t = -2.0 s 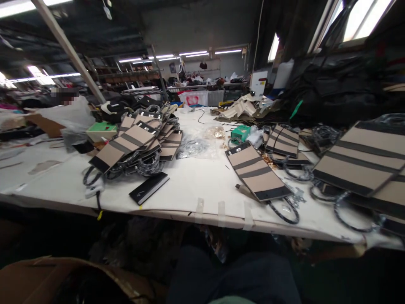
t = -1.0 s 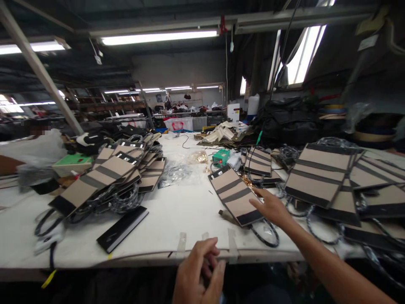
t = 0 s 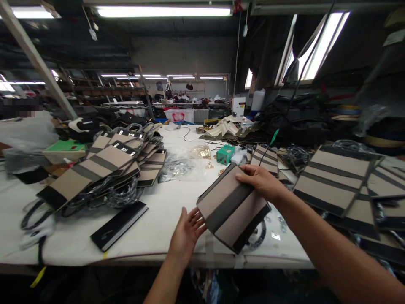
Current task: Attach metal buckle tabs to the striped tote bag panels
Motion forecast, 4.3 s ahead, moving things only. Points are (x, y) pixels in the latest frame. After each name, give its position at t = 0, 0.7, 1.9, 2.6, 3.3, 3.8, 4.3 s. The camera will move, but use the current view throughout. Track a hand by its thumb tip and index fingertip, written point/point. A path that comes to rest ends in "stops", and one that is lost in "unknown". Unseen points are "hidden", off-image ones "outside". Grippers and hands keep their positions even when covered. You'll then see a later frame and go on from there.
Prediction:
beige and black striped bag panel: (233, 208) (218, 275) outside outside outside outside outside
left hand: (189, 209)/(200, 210) (160, 256)/(164, 238) outside/(182, 300) outside/(189, 281) outside/(214, 275) (204, 249)/(206, 235) (203, 245)/(207, 237)
right hand: (237, 177)/(233, 176) (240, 278)/(234, 257) (253, 287)/(244, 268) outside outside (216, 247)/(213, 246) (212, 238)/(214, 235)

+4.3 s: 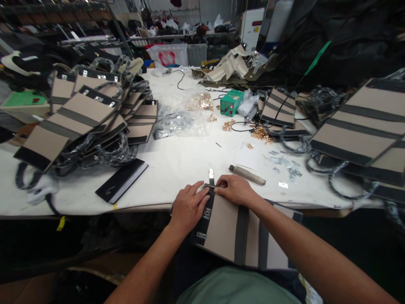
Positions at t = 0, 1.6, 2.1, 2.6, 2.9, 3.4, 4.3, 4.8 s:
beige and black striped bag panel: (248, 234) hidden hidden (243, 235) (247, 236) (237, 239) (235, 238) (235, 241)
small metal backing plate: hidden hidden hidden hidden (273, 148) (205, 193) stops

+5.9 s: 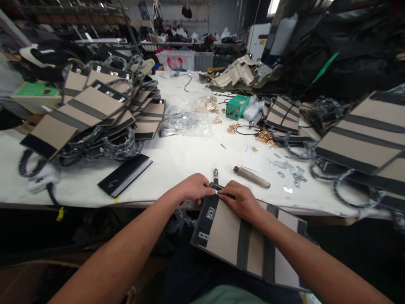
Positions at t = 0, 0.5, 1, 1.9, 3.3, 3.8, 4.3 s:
grey-handled hand tool: (252, 177) (252, 177) (248, 172) hidden hidden (233, 173) (227, 176)
right hand: (221, 196)/(217, 196) (226, 192)/(221, 188) (245, 169)/(243, 162) unknown

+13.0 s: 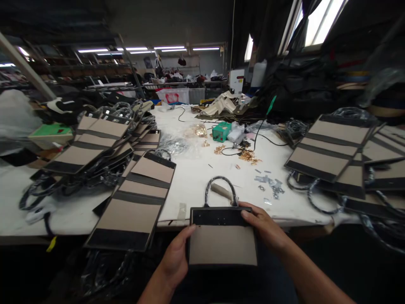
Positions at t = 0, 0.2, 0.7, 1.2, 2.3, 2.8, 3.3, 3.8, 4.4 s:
folded striped bag panel: (223, 238) (221, 247) (217, 238) (216, 241) (217, 234) (218, 236) (219, 234) (217, 237) (214, 241)
small metal backing plate: hidden hidden hidden hidden hidden hidden hidden (257, 167) (215, 206)
left hand: (196, 227)/(205, 226) (195, 225)/(198, 216) (215, 206)/(216, 206) (215, 207)/(214, 204) (214, 221)/(215, 207) (212, 220)/(215, 208) (213, 221)/(214, 207) (213, 222)/(215, 207) (215, 224)/(215, 208)
right hand: (242, 211)/(233, 206) (244, 231)/(245, 238) (239, 243)/(232, 240) (228, 213)/(224, 208) (223, 207)/(218, 202) (224, 211)/(218, 204) (255, 173)/(254, 172) (259, 169)/(259, 171) (220, 204)/(220, 207)

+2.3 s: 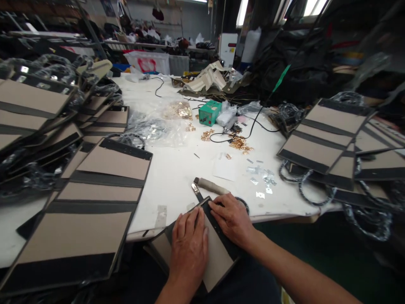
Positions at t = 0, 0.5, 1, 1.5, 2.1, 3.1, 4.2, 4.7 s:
folded striped bag panel: (206, 247) (206, 247) (208, 244) (206, 249) (202, 257) (204, 252) stops
small metal backing plate: hidden hidden hidden (249, 158) (203, 212) (207, 207) stops
left hand: (202, 229)/(202, 211) (200, 226)/(203, 211) (200, 228)/(202, 211) (201, 230)/(203, 212) (203, 233)/(203, 213) (203, 217)/(206, 211) (204, 213)/(206, 211) (204, 214)/(206, 212)
right hand: (213, 211)/(207, 204) (214, 214)/(207, 206) (248, 166)/(246, 164) (252, 160)/(251, 162) (210, 209)/(209, 213) (210, 209)/(211, 210) (262, 197)/(261, 196) (259, 200)/(261, 199)

